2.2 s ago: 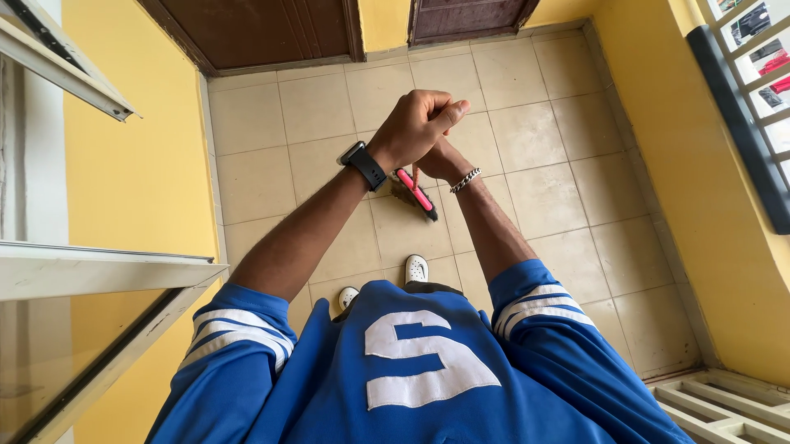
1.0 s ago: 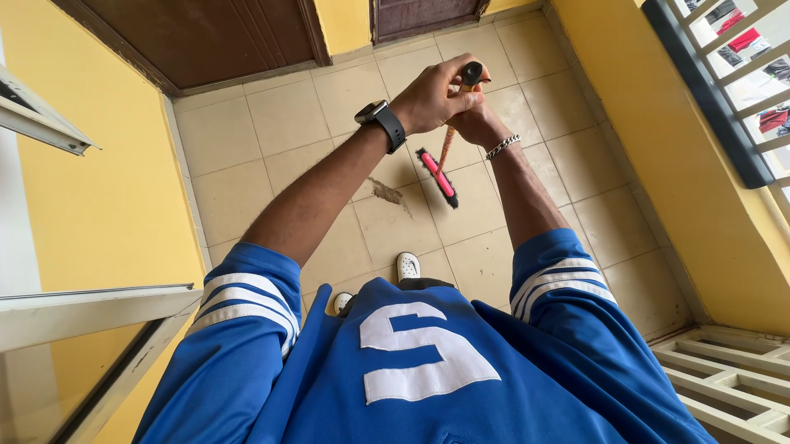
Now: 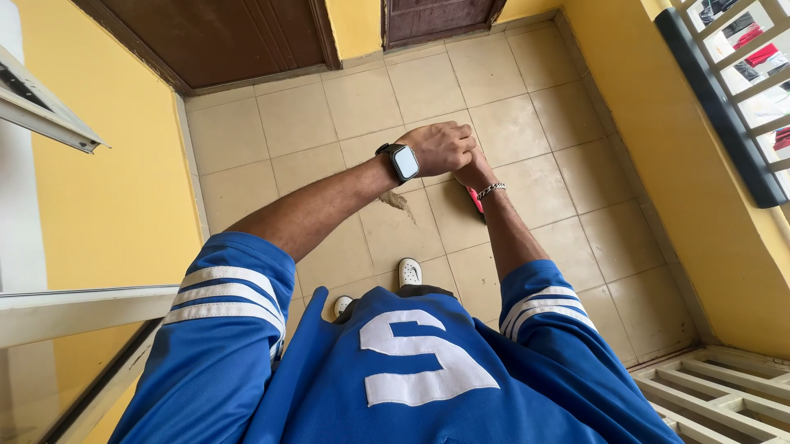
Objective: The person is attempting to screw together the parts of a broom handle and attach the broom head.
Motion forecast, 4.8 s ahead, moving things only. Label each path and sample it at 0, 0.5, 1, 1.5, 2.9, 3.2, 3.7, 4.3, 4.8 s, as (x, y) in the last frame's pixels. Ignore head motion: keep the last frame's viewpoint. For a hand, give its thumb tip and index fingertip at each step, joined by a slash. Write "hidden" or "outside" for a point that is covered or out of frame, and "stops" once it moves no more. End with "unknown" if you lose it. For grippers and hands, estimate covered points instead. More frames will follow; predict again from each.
broom with pink head and orange handle: (469, 187) (449, 186) (448, 187) (445, 187) (484, 162) (487, 209) (435, 203) (383, 172) (455, 191)
left hand: (456, 153)/(456, 152) (446, 140)/(444, 138) (451, 144)/(451, 140) (444, 151)/(443, 141) (485, 156)/(479, 142) (476, 171)/(474, 157) (412, 140)/(412, 129) (422, 127)/(408, 117) (461, 129)/(452, 118)
right hand: (446, 152)/(446, 143) (433, 150)/(432, 146) (441, 165)/(441, 160) (432, 159)/(441, 166) (475, 156)/(481, 160) (472, 193)/(479, 192) (412, 164)/(414, 161) (382, 136)/(386, 129) (445, 145)/(449, 148)

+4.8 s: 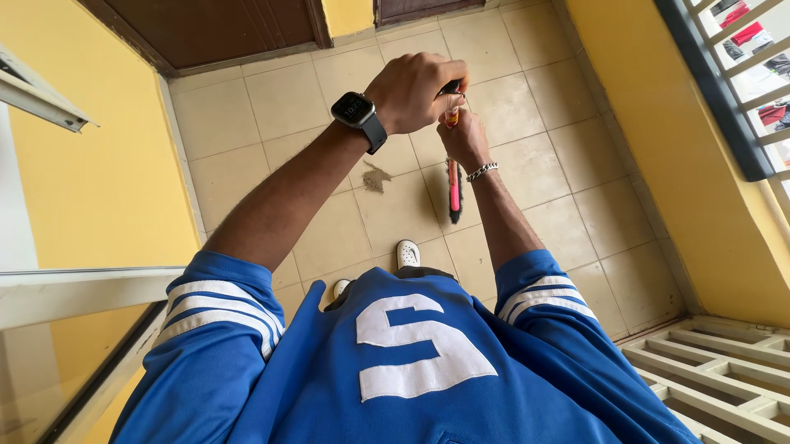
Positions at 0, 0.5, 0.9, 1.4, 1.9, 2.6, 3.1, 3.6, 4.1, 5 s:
broom with pink head and orange handle: (453, 168) (433, 174) (375, 148) (432, 150) (442, 167) (403, 153) (466, 146) (469, 159) (442, 97) (377, 128)
left hand: (462, 100)/(452, 89) (445, 108)/(434, 101) (443, 96)/(425, 88) (460, 97)/(448, 89) (432, 116)/(424, 113) (453, 94)/(440, 89) (470, 95)/(461, 90) (513, 125)/(487, 127) (471, 96)/(446, 111) (444, 40)/(399, 63)
right hand: (443, 122)/(448, 125) (425, 139)/(422, 133) (381, 106)/(382, 98) (427, 110)/(425, 108) (425, 140)/(422, 135) (399, 115)/(398, 111) (450, 119)/(459, 119) (461, 131)/(465, 128) (436, 101)/(438, 103) (380, 98)/(378, 92)

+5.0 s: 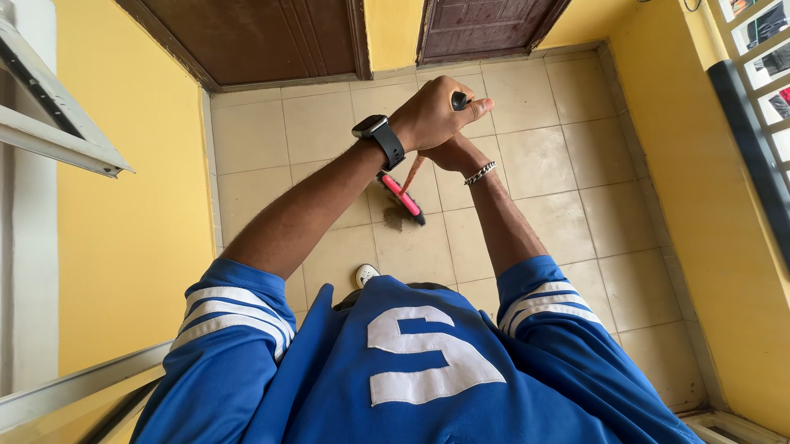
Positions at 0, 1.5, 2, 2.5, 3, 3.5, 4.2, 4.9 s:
broom with pink head and orange handle: (412, 173) (409, 174) (431, 134) (429, 164) (453, 168) (547, 201) (478, 125) (388, 128)
left hand: (490, 105)/(443, 121) (502, 105)/(473, 122) (458, 131)/(426, 138) (481, 127)/(440, 139) (542, 133)/(495, 133) (572, 174)/(557, 165) (494, 132)/(499, 134) (398, 131)/(396, 131)
right hand: (417, 141)/(415, 134) (417, 152)/(415, 138) (424, 139)/(426, 137) (428, 149)/(429, 142) (465, 135)/(464, 129) (525, 159)/(535, 153) (468, 136)/(474, 123) (382, 136)/(382, 129)

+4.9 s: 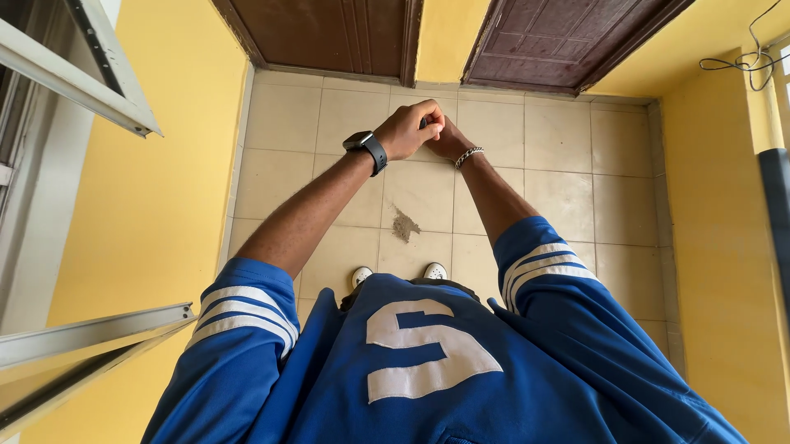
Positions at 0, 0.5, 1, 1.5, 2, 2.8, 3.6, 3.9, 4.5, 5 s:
broom with pink head and orange handle: (427, 125) (405, 173) (407, 163) (403, 110) (386, 134) (456, 156) (422, 206) (447, 183) (447, 205) (456, 202)
left hand: (438, 127)/(436, 127) (487, 117)/(483, 119) (474, 93)/(472, 99) (435, 135)/(430, 132) (445, 138)/(442, 138) (469, 161)/(464, 157) (470, 191)/(463, 187) (467, 202)/(459, 200) (478, 201)/(473, 200) (479, 211)/(462, 216)
right hand: (418, 134)/(420, 127) (423, 147)/(420, 131) (417, 131)/(415, 124) (407, 141)/(406, 119) (411, 154)/(412, 149) (426, 171)/(429, 168) (425, 188)/(426, 182) (422, 193)/(423, 189) (439, 195)/(444, 191) (443, 204)/(445, 199)

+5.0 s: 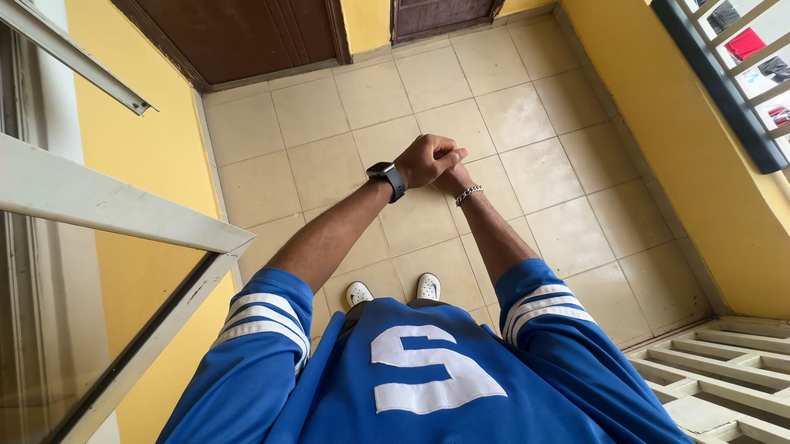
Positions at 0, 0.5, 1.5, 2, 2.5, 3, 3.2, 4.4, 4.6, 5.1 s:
broom with pink head and orange handle: (438, 157) (413, 184) (414, 177) (394, 180) (391, 170) (369, 168) (369, 166) (371, 150) (377, 152) (352, 174)
left hand: (465, 155)/(450, 165) (462, 126)/(441, 148) (443, 114)/(423, 137) (444, 90)/(418, 117) (409, 116)/(387, 138) (388, 110)/(373, 129) (396, 112)/(381, 130) (391, 159)/(383, 154) (393, 167)/(389, 158) (395, 186)/(393, 185)
right hand: (425, 165)/(425, 159) (413, 160)/(411, 165) (406, 147)/(404, 147) (392, 149)/(390, 142) (366, 153)/(365, 140) (353, 149)/(356, 143) (359, 140)/(359, 132) (364, 166)/(365, 160) (368, 170)/(369, 165) (371, 190)/(365, 173)

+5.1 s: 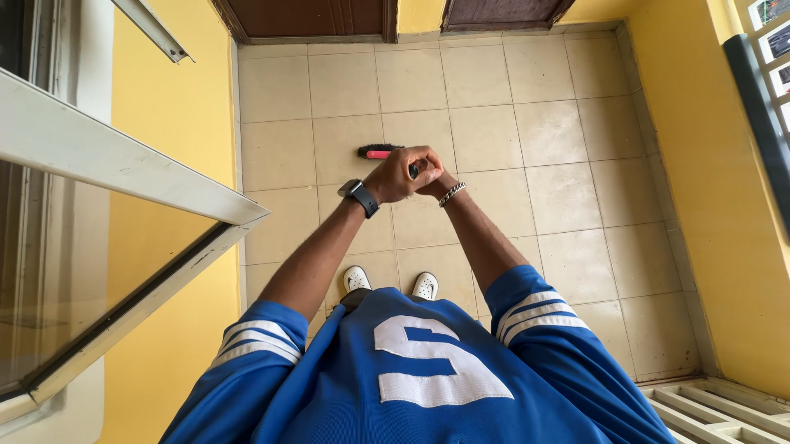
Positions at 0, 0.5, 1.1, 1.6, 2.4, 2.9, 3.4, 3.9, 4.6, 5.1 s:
broom with pink head and orange handle: (390, 154) (390, 152) (420, 132) (413, 130) (395, 154) (411, 181) (408, 139) (336, 171) (418, 188) (515, 172)
left hand: (439, 173)/(435, 172) (440, 159)/(446, 155) (440, 135)/(444, 132) (435, 132)/(438, 129) (441, 139)/(446, 140) (455, 146)/(458, 148) (427, 131)/(432, 135) (413, 143)/(411, 136) (477, 131)/(481, 137) (504, 141)/(520, 147)
right hand: (401, 175)/(399, 157) (403, 166)/(401, 156) (405, 140)/(406, 132) (397, 145)/(397, 133) (408, 159)/(409, 149) (420, 165)/(419, 160) (388, 158)/(386, 151) (355, 157)/(360, 149) (422, 139)/(424, 129) (478, 134)/(477, 133)

